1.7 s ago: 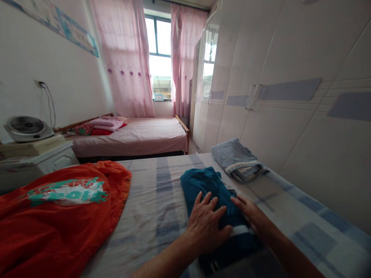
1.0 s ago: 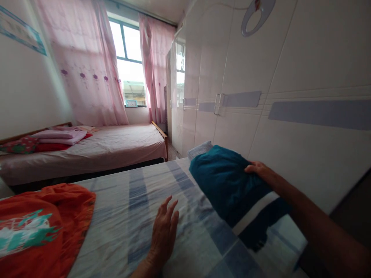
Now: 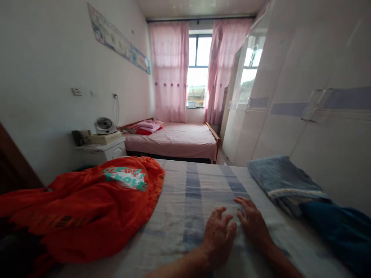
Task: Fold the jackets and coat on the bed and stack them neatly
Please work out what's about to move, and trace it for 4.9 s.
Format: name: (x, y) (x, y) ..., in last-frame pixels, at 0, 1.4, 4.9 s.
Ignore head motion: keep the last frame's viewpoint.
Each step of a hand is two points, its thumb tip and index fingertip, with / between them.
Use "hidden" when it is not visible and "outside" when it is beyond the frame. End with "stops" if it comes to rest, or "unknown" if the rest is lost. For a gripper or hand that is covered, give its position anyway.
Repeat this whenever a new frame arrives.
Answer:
orange hooded jacket: (96, 208) (100, 198) outside
left hand: (234, 223)/(236, 218) (110, 227)/(129, 218) unknown
right hand: (241, 209)/(233, 201) (236, 211)/(231, 204) (248, 200)/(246, 188)

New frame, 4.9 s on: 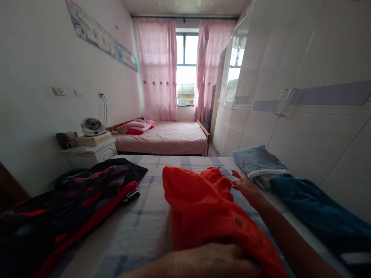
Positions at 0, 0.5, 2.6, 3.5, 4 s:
orange hooded jacket: (209, 218) (211, 231) (190, 206) (199, 209) (203, 220)
left hand: outside (184, 205)/(185, 195) (149, 198)/(148, 199) (156, 200)/(158, 197) (146, 252)/(153, 239)
right hand: (230, 178)/(229, 170) (253, 260)/(245, 233) (239, 206)/(237, 204) (252, 214)/(249, 204) (279, 240)/(270, 225)

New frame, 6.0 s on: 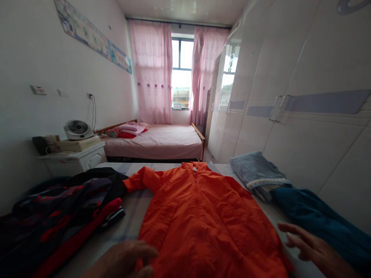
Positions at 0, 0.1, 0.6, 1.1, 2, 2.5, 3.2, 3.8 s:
orange hooded jacket: (200, 224) (200, 224) (197, 211) (197, 213) (198, 205) (194, 206) (198, 201) (193, 205)
left hand: (154, 252)/(159, 250) (159, 234)/(164, 235) (209, 261)/(214, 245) (186, 211)/(185, 212) (194, 234)/(199, 225) unknown
right hand: (283, 231)/(276, 228) (274, 229)/(271, 226) (273, 169)/(270, 168) (230, 208)/(223, 198) (217, 174)/(213, 173) (217, 173)/(212, 174) (213, 171)/(211, 165) (200, 192)/(200, 182)

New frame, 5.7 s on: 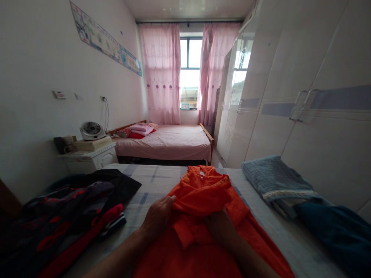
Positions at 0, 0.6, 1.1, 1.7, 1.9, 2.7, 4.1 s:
orange hooded jacket: (203, 226) (201, 221) (203, 222) (201, 225) (203, 224) (192, 216) (190, 211)
left hand: (171, 205)/(176, 203) (175, 176)/(173, 182) (183, 173)/(183, 172) (170, 186)/(170, 183) (172, 195)/(173, 188) (168, 193)/(168, 198) (169, 203)/(174, 204)
right hand: (205, 214)/(199, 209) (209, 197)/(210, 188) (208, 201)/(202, 192) (205, 229)/(204, 201) (194, 246)/(187, 223) (178, 178)/(180, 179) (183, 167)/(182, 170)

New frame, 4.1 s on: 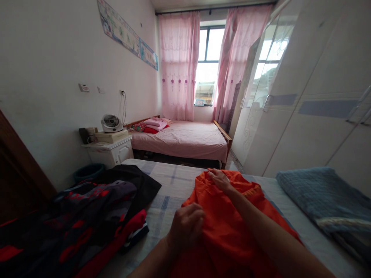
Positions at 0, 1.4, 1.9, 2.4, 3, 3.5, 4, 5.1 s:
orange hooded jacket: (223, 230) (253, 277) (250, 247) (230, 224) (237, 235) (252, 253) (249, 252) outside
left hand: (200, 219)/(205, 220) outside/(175, 256) (257, 259)/(256, 234) (254, 261)/(248, 238) (253, 261)/(251, 238) (248, 239)/(260, 230) (255, 233)/(256, 232) outside
right hand: (209, 172)/(206, 175) outside (276, 199)/(270, 191) (230, 165)/(228, 166) (258, 199)/(249, 196) (245, 188)/(237, 179) (239, 188)/(235, 183) unknown

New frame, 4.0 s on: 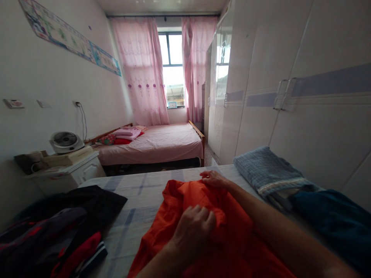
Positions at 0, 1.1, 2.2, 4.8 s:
orange hooded jacket: (209, 236) outside outside outside
left hand: (207, 217)/(208, 217) outside outside/(165, 256) outside/(177, 265)

